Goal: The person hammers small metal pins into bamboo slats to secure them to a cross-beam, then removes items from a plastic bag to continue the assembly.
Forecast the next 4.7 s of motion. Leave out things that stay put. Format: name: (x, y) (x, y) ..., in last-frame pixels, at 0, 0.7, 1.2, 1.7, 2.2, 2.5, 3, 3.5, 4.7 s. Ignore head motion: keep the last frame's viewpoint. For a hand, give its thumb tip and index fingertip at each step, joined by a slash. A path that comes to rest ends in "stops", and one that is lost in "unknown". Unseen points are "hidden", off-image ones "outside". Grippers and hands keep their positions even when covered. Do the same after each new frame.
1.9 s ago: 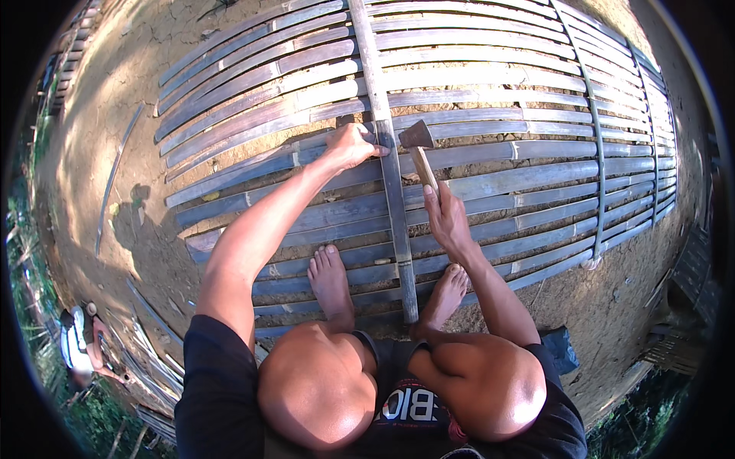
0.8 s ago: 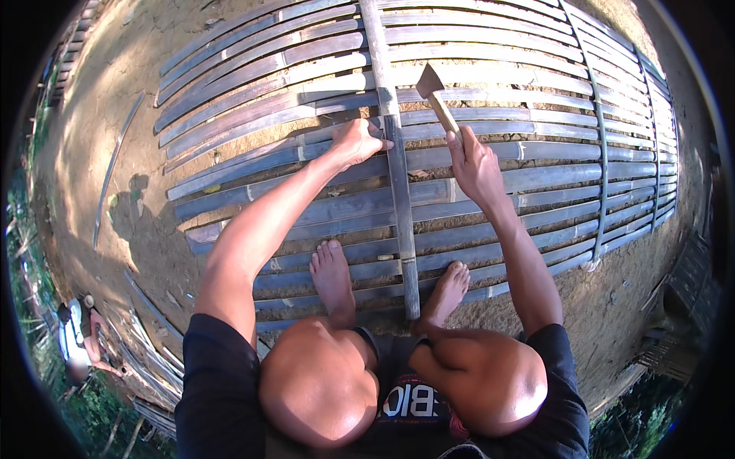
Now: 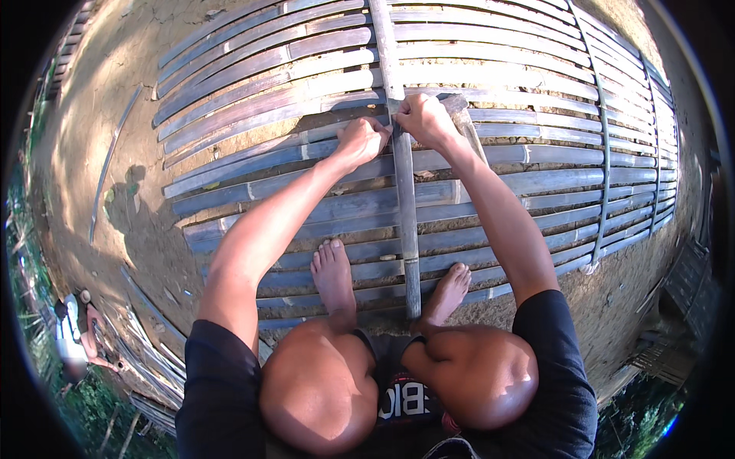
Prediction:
hatchet with wooden handle: (469, 133) (469, 133) (469, 133) (469, 133) (469, 133) (469, 133) (462, 135) (444, 140) (452, 169)
left hand: (390, 132)/(379, 142) (396, 130)/(382, 140) (395, 129)/(381, 139) (395, 134)/(381, 137) (380, 149)/(379, 138) (390, 142)/(386, 131) (400, 131)/(396, 132) (395, 132)/(393, 133) (364, 146)/(379, 127)
right hand: (396, 116)/(403, 115) (405, 123)/(409, 122) (406, 129)/(408, 125) (404, 129)/(406, 127) (403, 128)/(408, 127) (403, 128)/(409, 127) (455, 142)/(473, 123) (446, 180)/(455, 162) (450, 203)/(455, 197)

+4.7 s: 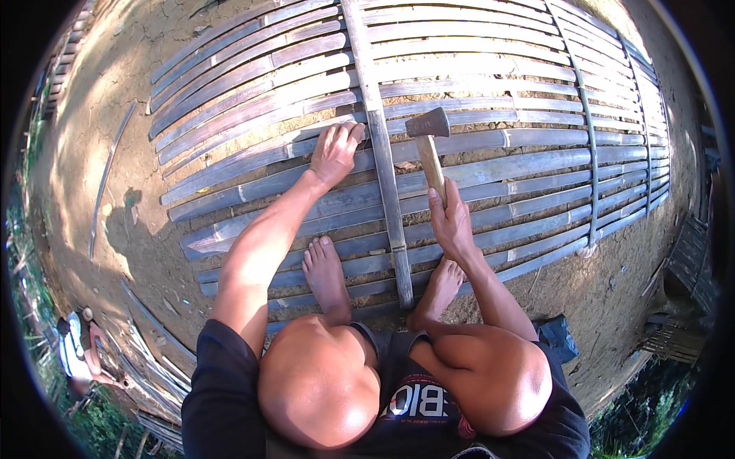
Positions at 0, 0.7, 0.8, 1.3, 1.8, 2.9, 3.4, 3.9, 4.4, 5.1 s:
hatchet with wooden handle: (432, 158) (441, 167) (450, 171) (497, 191) (437, 153) (411, 168) (415, 150) (408, 143) (425, 161) (407, 153)
left hand: (348, 146)/(361, 126) (360, 143)/(363, 128) (359, 142)/(362, 125) (364, 137)/(365, 123) (368, 137)/(366, 123) (357, 147)/(354, 128) stops
right hand: (433, 191)/(438, 187) (441, 195)/(446, 195) (450, 197)/(454, 200) (491, 213)/(491, 220) (433, 185)/(442, 185) (415, 196)/(423, 182) (417, 182)/(425, 162) (421, 179)/(430, 162) (418, 176)/(428, 164) (414, 173)/(423, 165)

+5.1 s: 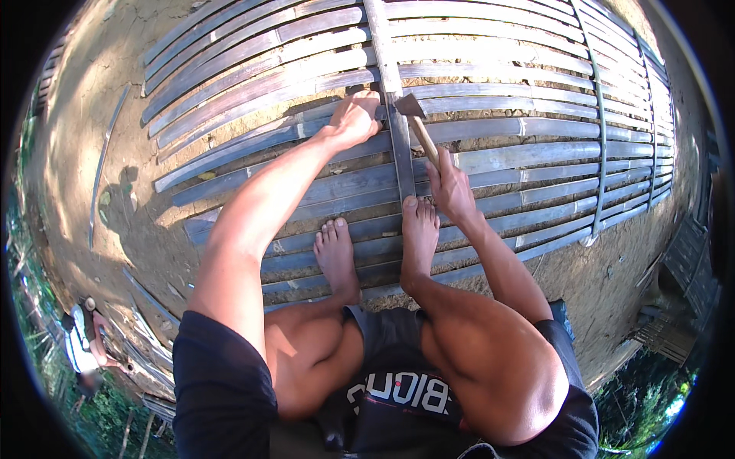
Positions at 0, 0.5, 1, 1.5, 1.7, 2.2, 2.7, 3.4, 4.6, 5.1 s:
hatchet with wooden handle: (423, 135) (441, 137) (421, 121) (418, 129) (444, 140) (438, 129) (433, 130) (438, 145) (423, 117) (485, 185)
left hand: (372, 123)/(366, 109) (372, 115)/(364, 109) (370, 120)/(363, 110) (374, 120)/(366, 114) (371, 121)/(364, 114) (373, 120)/(366, 106) (365, 121)/(367, 109) (401, 187)/(407, 155) (398, 190)/(405, 160) (402, 181)/(412, 157)
right hand: (430, 157)/(438, 149) (429, 159)/(438, 154) (425, 158)/(432, 150) (427, 161)/(436, 153) (431, 160)/(437, 140) (439, 160)/(447, 149) (437, 157)/(446, 150) (432, 161)/(439, 149) (442, 139)/(447, 127) (479, 214)/(487, 202)

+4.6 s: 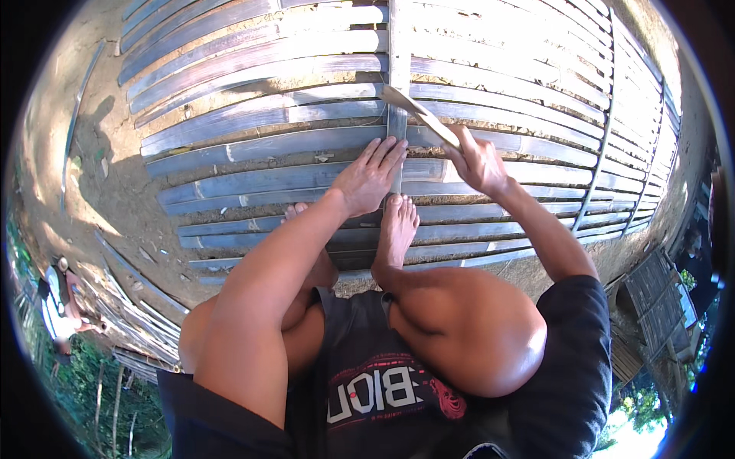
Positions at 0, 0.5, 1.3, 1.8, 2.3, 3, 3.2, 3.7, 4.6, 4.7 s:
hatchet with wooden handle: (432, 123) (474, 196) (448, 267) (461, 282) (533, 283) (502, 220) (498, 236) (466, 283) stops
left hand: (387, 186)/(401, 155) (394, 178)/(408, 154) (320, 86)/(323, 80) (347, 97)/(347, 91) (335, 168)/(355, 155) (321, 325)/(320, 313) (328, 359)/(331, 352) (316, 266)/(313, 252) (314, 134)/(316, 120) (321, 139)/(320, 123)
right hand: (445, 149)/(454, 137) (461, 223)/(472, 210) (433, 319)/(438, 314) (429, 333)/(436, 328) (502, 292)/(513, 287) (493, 242)/(507, 233) (494, 260)/(508, 250) (485, 289)/(497, 277) (436, 134)/(441, 115) (437, 134)/(442, 115)

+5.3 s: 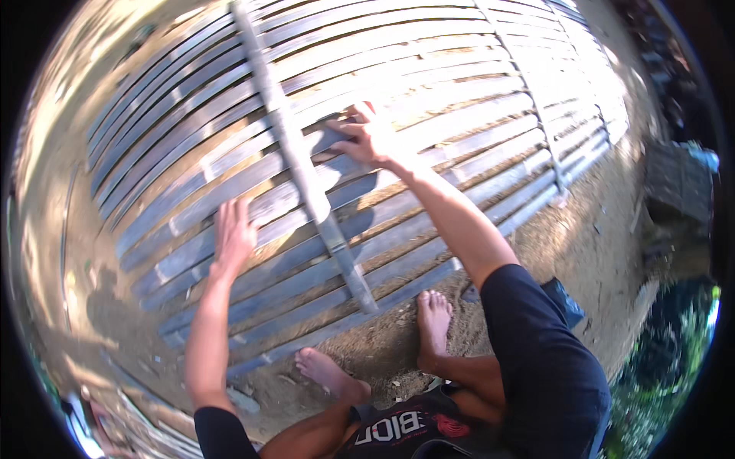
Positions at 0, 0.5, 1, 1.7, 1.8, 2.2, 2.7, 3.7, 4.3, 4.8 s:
black plastic bag: (563, 302) (563, 302) (563, 302) (563, 302) (563, 302) (563, 302) (563, 302) (563, 302) (525, 311) (547, 313)
left hand: (263, 216)/(255, 193) (266, 215)/(251, 193) (263, 214)/(251, 185) (333, 285)/(319, 257) (334, 291)/(317, 264) (324, 277)/(315, 254) (320, 275)/(314, 250) (425, 320)/(426, 311) (409, 314)/(408, 305) (460, 317)/(461, 289)
right hand: (338, 145)/(330, 123) (358, 178)/(352, 150) (353, 177)/(353, 148) (340, 147)/(343, 119) (334, 148)/(338, 122) (350, 152)/(347, 126) (517, 328)/(524, 316) (466, 316)/(479, 304) (512, 325)/(541, 312) (550, 315)/(547, 311)

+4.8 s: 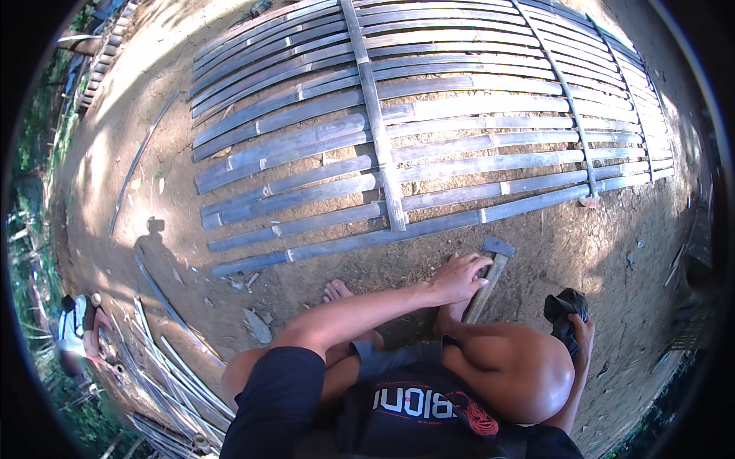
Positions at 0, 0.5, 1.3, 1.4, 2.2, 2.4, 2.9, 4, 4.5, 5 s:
hatchet with wooden handle: (490, 275) (490, 275) (533, 287) (567, 298) (500, 422) (429, 405) (79, 205) (114, 58) outside (114, 26)
black plastic bag: (566, 314) (466, 253) (175, 327) (153, 382) hidden hidden hidden hidden hidden hidden
left hand: (483, 286)/(489, 260) (463, 246)/(470, 216) (166, 337)/(158, 320) (146, 393)/(145, 377) unknown
right hand: (569, 318)/(567, 317) (532, 258)/(523, 256) (537, 309)/(538, 308) (574, 330)/(572, 323) (512, 443)/(521, 433) (431, 447)/(449, 434) (83, 317)/(152, 298) (96, 76)/(98, 85) unknown

